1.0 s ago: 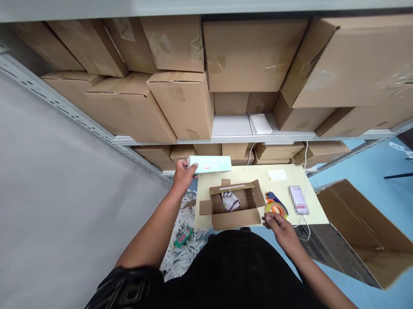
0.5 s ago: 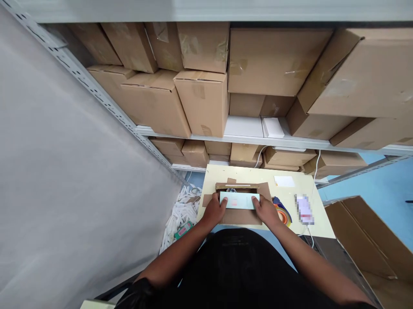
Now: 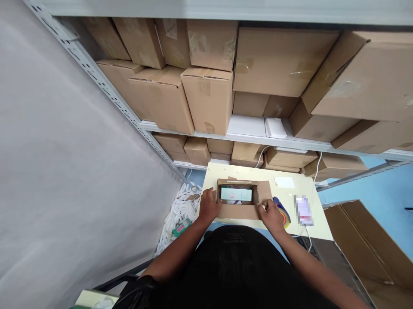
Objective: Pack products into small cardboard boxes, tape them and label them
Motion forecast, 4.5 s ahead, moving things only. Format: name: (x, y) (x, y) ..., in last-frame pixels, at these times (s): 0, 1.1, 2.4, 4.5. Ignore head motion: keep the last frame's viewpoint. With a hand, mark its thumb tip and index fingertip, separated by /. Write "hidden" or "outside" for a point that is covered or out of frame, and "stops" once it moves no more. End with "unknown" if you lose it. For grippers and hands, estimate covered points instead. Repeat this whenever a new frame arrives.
mint green product box: (236, 195) (220, 255) outside hidden
small open cardboard box: (237, 200) (231, 259) outside hidden
left hand: (219, 200)/(214, 189) (209, 308)/(204, 287) outside outside
right hand: (258, 203)/(261, 206) (242, 230)/(246, 234) outside unknown

